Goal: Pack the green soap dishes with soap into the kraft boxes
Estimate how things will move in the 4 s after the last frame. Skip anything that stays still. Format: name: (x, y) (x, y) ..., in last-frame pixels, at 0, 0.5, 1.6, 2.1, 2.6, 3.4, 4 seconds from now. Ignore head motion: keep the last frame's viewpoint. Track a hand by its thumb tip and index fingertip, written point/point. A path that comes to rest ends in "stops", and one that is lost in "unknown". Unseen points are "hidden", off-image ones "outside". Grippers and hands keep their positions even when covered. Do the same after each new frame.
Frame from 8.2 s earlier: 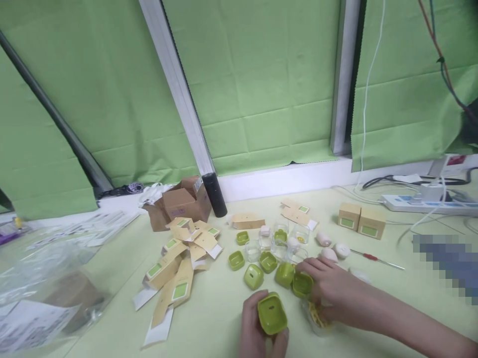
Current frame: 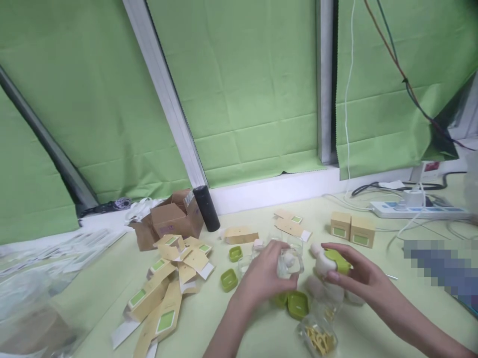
green soap dish lid: (337, 262) outside hidden hidden hidden (278, 243) (281, 246)
white soap bar: (326, 266) hidden hidden hidden hidden (274, 256) (279, 257)
clear soap dish container: (289, 262) hidden hidden hidden hidden (272, 259) (278, 261)
kraft box with green label: (240, 236) (240, 236) (240, 236) (228, 218) (251, 311) (281, 328) (280, 321)
left hand: (297, 282)/(294, 254) outside/(276, 346) (224, 256)/(225, 241) (229, 219)/(234, 215) (220, 265)/(267, 269) (264, 290)/(259, 266) (267, 287)/(259, 274)
right hand: (327, 269)/(319, 247) outside unknown

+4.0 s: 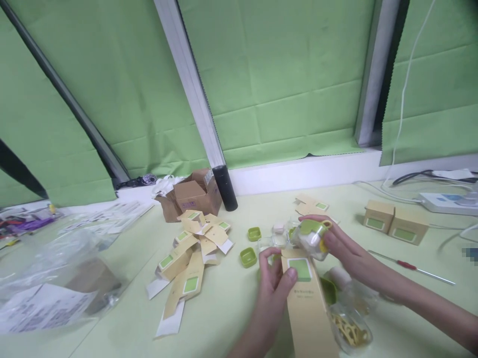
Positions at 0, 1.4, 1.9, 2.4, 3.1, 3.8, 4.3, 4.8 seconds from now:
green soap dish lid: (314, 229) (326, 255) (322, 258) (321, 248) (320, 235) hidden hidden hidden
white soap bar: (311, 240) (324, 271) (322, 276) (318, 263) (314, 247) hidden hidden hidden
clear soap dish container: (310, 244) (326, 274) (323, 278) (318, 264) (313, 248) hidden hidden hidden
kraft box with green label: (308, 303) (312, 313) (308, 311) (277, 252) (323, 295) (314, 277) (311, 277) (309, 277)
small yellow loop strap: (326, 225) (332, 243) (328, 246) (329, 237) (329, 226) hidden hidden hidden
left hand: (294, 268)/(283, 254) (311, 288)/(296, 254) (309, 283)/(300, 263) (259, 246)/(269, 238) (322, 323)/(294, 266) (308, 295)/(295, 266) (308, 299)/(301, 272) (303, 292)/(293, 258)
right hand: (321, 229)/(301, 220) (332, 262)/(307, 246) (327, 261)/(303, 250) unknown

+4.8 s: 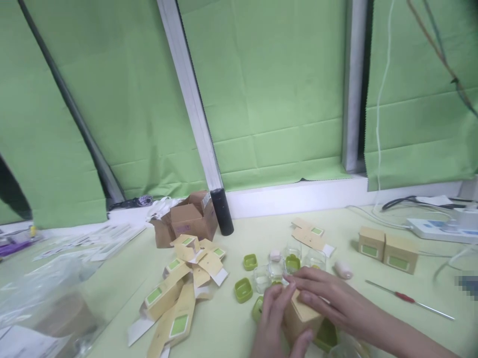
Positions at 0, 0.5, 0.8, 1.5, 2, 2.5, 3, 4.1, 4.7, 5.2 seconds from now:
kraft box with green label: (303, 312) (337, 228) (348, 238) stops
green soap dish lid: (298, 316) (298, 316) (298, 316) (296, 312) (303, 341) (297, 315) (292, 315) (304, 348) (307, 347) outside
left hand: (303, 332)/(291, 291) (285, 306)/(266, 270) (273, 291)/(264, 269) (281, 330)/(275, 288) (298, 341)/(304, 311) (292, 320)/(295, 303) (299, 330)/(301, 314) (302, 335)/(298, 340) (285, 319)/(292, 348) (288, 324)/(303, 340)
right hand: (301, 300)/(283, 280) (329, 224)/(328, 214) (324, 256)/(316, 244) (296, 324)/(295, 307) outside (312, 303)/(318, 304) (301, 315)/(300, 329) outside/(287, 332) outside/(288, 329) outside

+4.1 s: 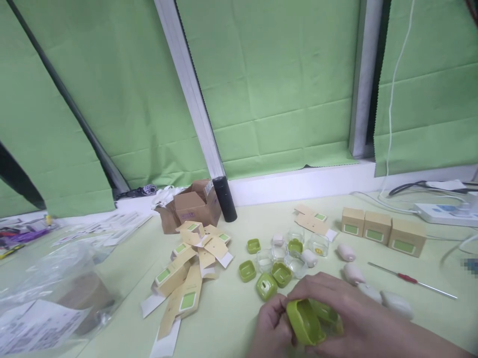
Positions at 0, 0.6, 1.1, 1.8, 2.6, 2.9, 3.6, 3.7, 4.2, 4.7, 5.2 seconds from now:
green soap dish lid: (305, 321) (308, 321) (312, 334) (284, 291) (299, 325) (294, 326) (299, 340) (299, 341) (303, 346) (301, 350) (306, 329)
pale pink soap bar: (338, 292) (338, 292) (338, 292) (338, 292) (303, 309) (302, 320) (306, 333) (306, 334) (311, 341) (309, 346) (297, 333)
left hand: (303, 310)/(298, 315) (286, 296)/(293, 322) (289, 300)/(304, 315) (277, 282)/(296, 299) (296, 308)/(317, 308) (294, 310)/(318, 313) (301, 329)/(308, 333) (300, 332)/(307, 334) (301, 336)/(306, 343) (299, 340)/(305, 342) (296, 305)/(305, 324)
right hand: (318, 346)/(288, 307) (316, 335)/(290, 305) (331, 341)/(294, 337) (343, 269)/(345, 279) (310, 327)/(288, 305) (309, 334)/(289, 313) (316, 337)/(288, 329) (316, 338)/(288, 326) (319, 347)/(295, 336) (316, 345)/(287, 326) (321, 331)/(301, 321)

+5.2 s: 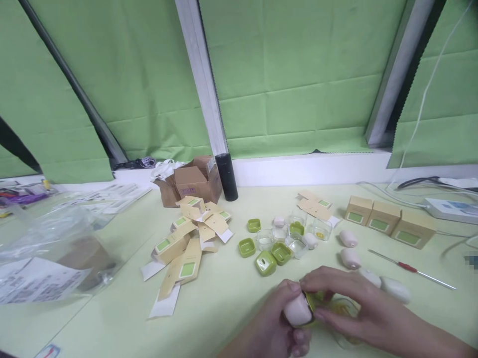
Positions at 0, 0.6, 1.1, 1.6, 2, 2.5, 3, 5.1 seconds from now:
green soap dish lid: (308, 306) (296, 308) (296, 306) (308, 316) (372, 232) (342, 238) (301, 326) hidden
pale pink soap bar: (297, 309) (301, 316) (300, 311) (301, 318) (353, 229) (334, 248) hidden hidden
clear soap dish container: (264, 240) (264, 240) (264, 240) (264, 240) (264, 238) (253, 257) (287, 341) hidden
small yellow loop strap: hidden hidden hidden hidden hidden (359, 239) (304, 312) hidden
left hand: (298, 283)/(304, 300) (310, 298)/(307, 304) (312, 298)/(305, 300) (281, 276)/(312, 303) (271, 250)/(267, 235) (247, 252)/(261, 242) unknown
right hand: (322, 309)/(303, 298) (326, 318)/(314, 319) (321, 314)/(319, 322) (311, 339)/(291, 298) (346, 242)/(339, 218) (341, 246)/(322, 225) (310, 352)/(282, 308) unknown

